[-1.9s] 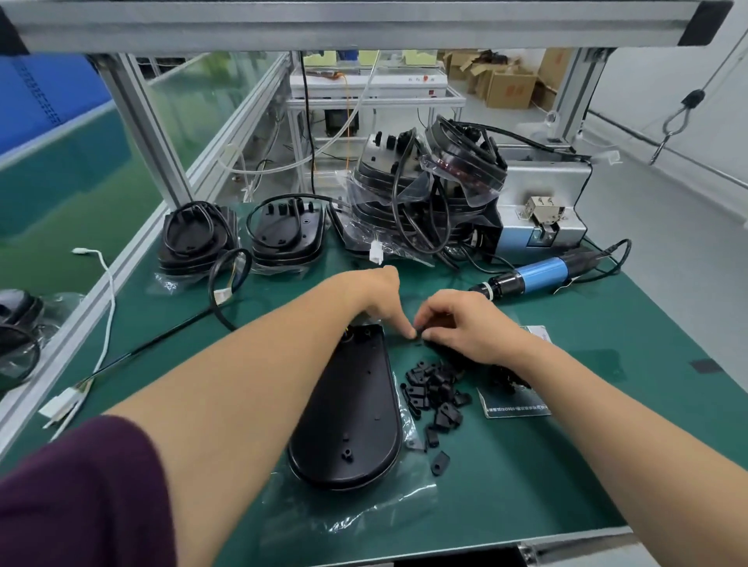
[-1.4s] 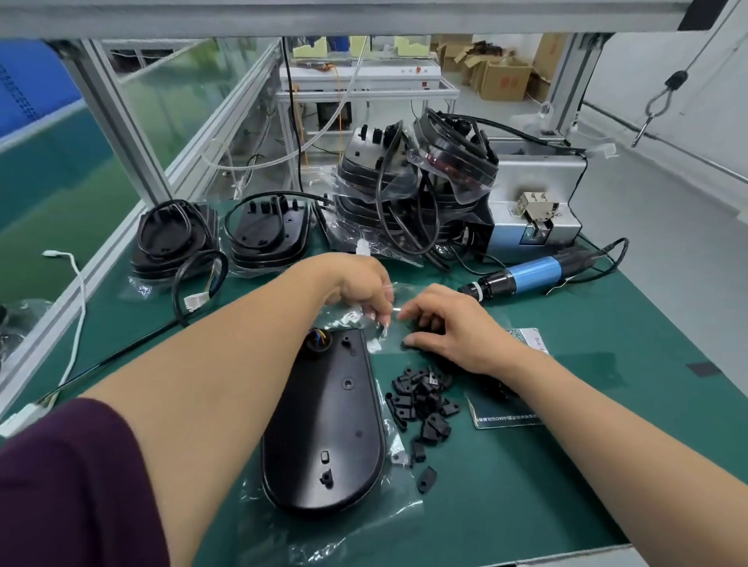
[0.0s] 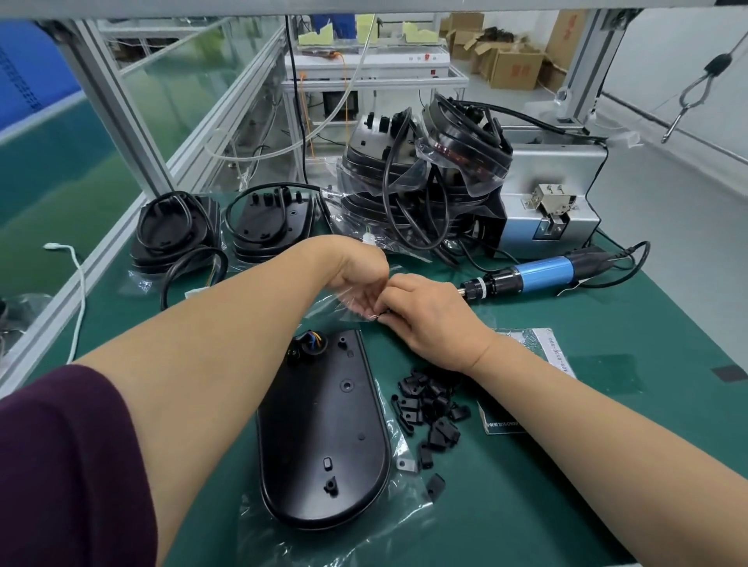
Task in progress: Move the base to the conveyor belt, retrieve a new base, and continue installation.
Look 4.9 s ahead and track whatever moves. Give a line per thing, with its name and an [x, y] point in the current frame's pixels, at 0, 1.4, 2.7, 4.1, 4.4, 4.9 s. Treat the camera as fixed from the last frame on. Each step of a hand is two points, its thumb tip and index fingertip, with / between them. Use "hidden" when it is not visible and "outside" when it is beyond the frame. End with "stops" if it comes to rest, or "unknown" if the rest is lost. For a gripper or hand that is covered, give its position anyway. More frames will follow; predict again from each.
black oval base with cable: [324, 426] [324, 426] [318, 442] [313, 436] stops
small round rubber pad: hidden [357, 340] [343, 375] hidden hidden hidden
left hand: [372, 296]/[383, 308] [371, 286]/[376, 262] [344, 376]/[336, 362] [326, 382]/[340, 340] [327, 381]/[344, 317] [318, 379]/[313, 301]
right hand: [382, 315]/[384, 310] [359, 338]/[362, 344] [346, 374]/[347, 380] [340, 362]/[365, 365] [336, 373]/[367, 365] [331, 372]/[368, 366]

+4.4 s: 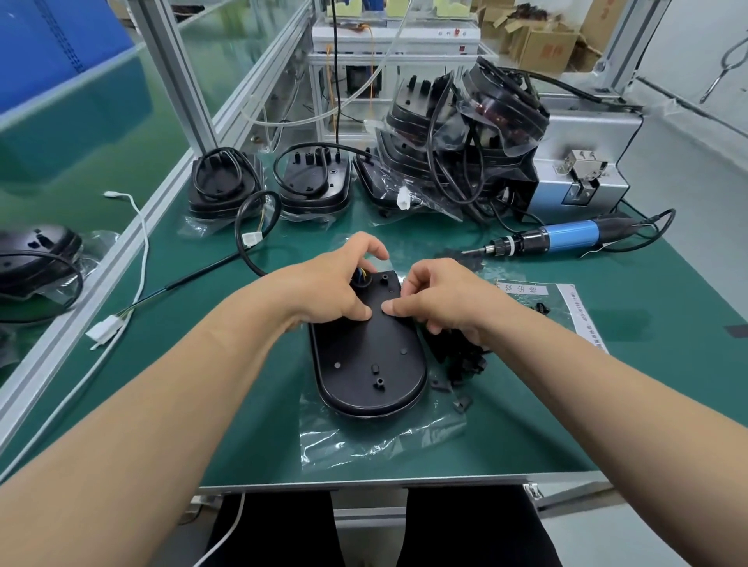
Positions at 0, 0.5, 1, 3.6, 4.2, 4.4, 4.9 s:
black oval base with cable: [367, 344] [367, 342] [358, 340] [73, 198] [44, 200] stops
black oval base with cable: [223, 184] [223, 184] [223, 184] [212, 174] [187, 202] [197, 233] [302, 313]
left hand: [371, 312]/[388, 258] [364, 310]/[357, 245] [258, 225]/[201, 203] [3, 193]/outside [206, 195]/[211, 200] [211, 218]/[206, 212] [296, 281]/[295, 265]
right hand: [378, 306]/[406, 301] [375, 305]/[407, 303] [362, 276]/[388, 268] [190, 218]/[214, 172] [173, 253]/[186, 205] [197, 223]/[214, 207] [349, 267]/[345, 267]

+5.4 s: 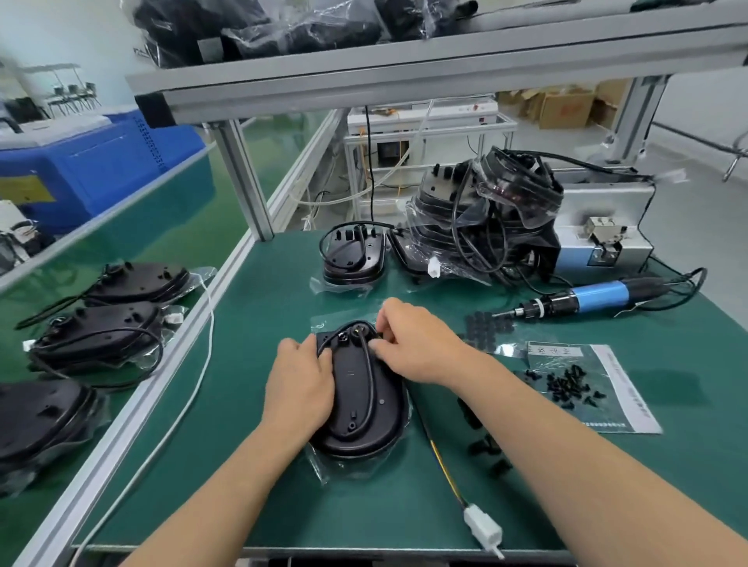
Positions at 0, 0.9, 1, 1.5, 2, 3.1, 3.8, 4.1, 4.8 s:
small black cable clamp: hidden hidden hidden hidden hidden [371, 318] [360, 307] [359, 307] [360, 319]
left hand: [324, 342]/[322, 353] [331, 340]/[335, 306] [381, 342]/[354, 349] [366, 346]/[365, 343] [344, 349]/[357, 348] [353, 318]/[361, 313] [353, 311]/[345, 319] [352, 310]/[346, 318] [353, 320]/[350, 321]
right hand: [381, 339]/[382, 332] [391, 274]/[361, 277] [378, 266]/[348, 269] [410, 385]/[407, 371] [473, 454]/[459, 426] [375, 318]/[368, 306] [368, 315]/[354, 303] [370, 310]/[358, 303] [372, 320]/[359, 314]

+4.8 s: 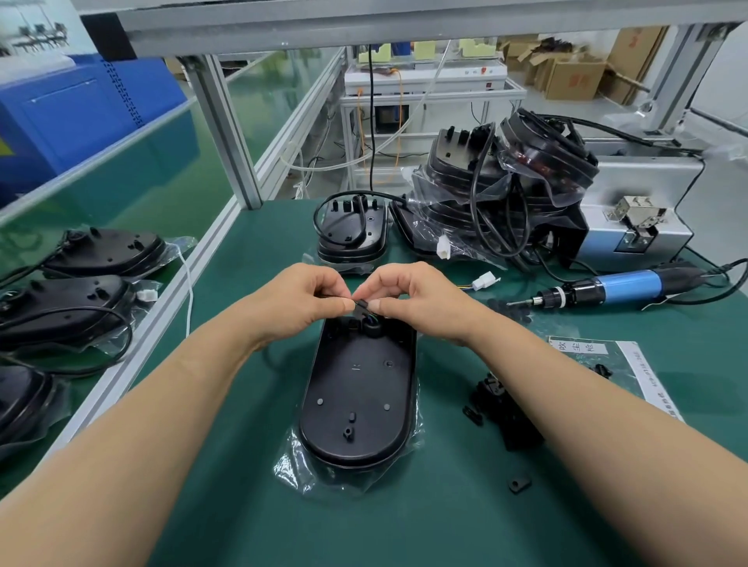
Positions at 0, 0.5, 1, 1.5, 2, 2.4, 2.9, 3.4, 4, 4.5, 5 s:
black oval base with cable: [359, 389] [358, 392] [356, 390] [357, 390] [386, 389] [394, 400] [395, 405] [394, 400] [394, 398] [392, 391] [399, 386]
small black cable clamp: [360, 306] [356, 316] [356, 320] [363, 327] [376, 331] [398, 331] [395, 332] [391, 329] [389, 330] [381, 325] [381, 324]
small black screw: hidden hidden hidden hidden hidden [445, 313] [399, 329] [394, 325] [390, 320] [383, 318] [384, 311]
left hand: [352, 307]/[349, 308] [356, 314]/[354, 296] [353, 315]/[356, 312] [357, 323]/[359, 316] [373, 325]/[372, 321] [389, 331]/[392, 323] [389, 331]/[396, 323] [384, 328]/[391, 319] [384, 332]/[390, 319] [374, 334]/[375, 311] [375, 341]/[373, 318]
right hand: [374, 307]/[359, 300] [359, 311]/[357, 308] [520, 346]/[515, 340] [567, 373]/[557, 364] [556, 359]/[541, 359] [450, 318]/[451, 314] [403, 331]/[400, 329] [398, 326]/[395, 327] [391, 325]/[390, 304] [387, 317]/[387, 315] [392, 310]/[378, 288]

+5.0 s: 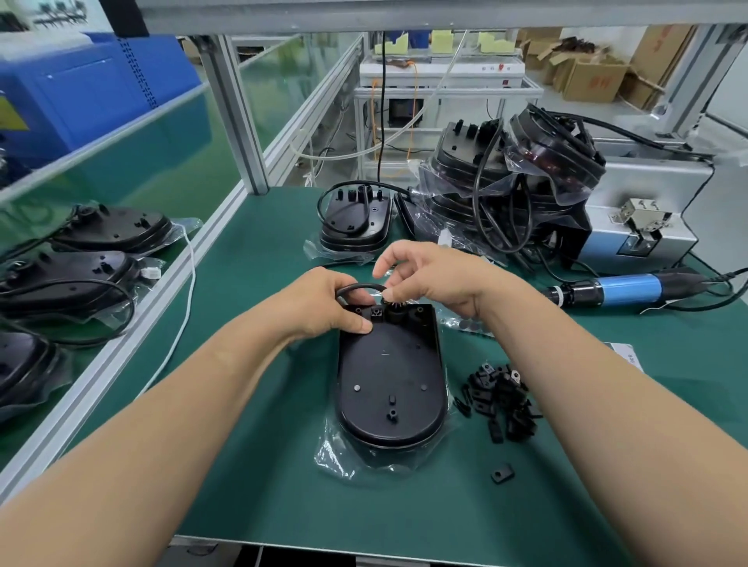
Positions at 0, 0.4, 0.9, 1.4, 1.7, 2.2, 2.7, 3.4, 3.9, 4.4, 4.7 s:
black oval base with cable: [392, 374] [391, 374] [392, 373] [392, 374] [391, 377] [390, 378] [394, 377] [395, 377] [403, 381] stops
blue and black electric screwdriver: [629, 290] [629, 290] [629, 290] [629, 290] [629, 290] [629, 290] [632, 286] [645, 280] [597, 213] [447, 189] [451, 176]
left hand: [371, 329]/[370, 306] [374, 327]/[371, 305] [373, 325]/[372, 308] [369, 305]/[372, 300] [372, 308]/[376, 303] [378, 310]/[378, 303] [380, 314]/[374, 307] [379, 317]/[381, 308] [382, 312]/[381, 309] [376, 315]/[382, 311] [377, 314]/[383, 309]
right hand: [388, 299]/[377, 276] [377, 304]/[369, 287] [377, 310]/[373, 293] [372, 309]/[376, 296] [372, 304]/[384, 296] [375, 297]/[380, 298] [598, 272]/[641, 287] [603, 275]/[627, 291] [611, 168]/[579, 172] [408, 146]/[422, 156] [414, 131]/[436, 149]

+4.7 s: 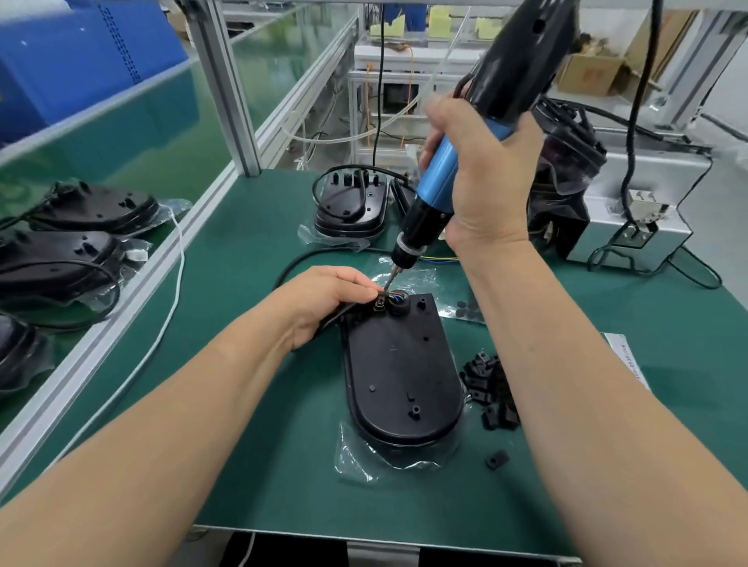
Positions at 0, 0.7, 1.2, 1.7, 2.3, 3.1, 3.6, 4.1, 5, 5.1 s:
blue and black electric screwdriver: [458, 158] [444, 177] [446, 178] [427, 177] [424, 175] [412, 167] [455, 160] [439, 181] stops
right hand: [420, 110]/[444, 129] [405, 133]/[418, 147] [411, 131]/[419, 145] [379, 135]/[390, 143] [377, 142]/[383, 147] [352, 168]/[363, 166] [401, 129]/[414, 123] [386, 150]/[398, 144] [396, 151]/[405, 149] [392, 154]/[405, 152]

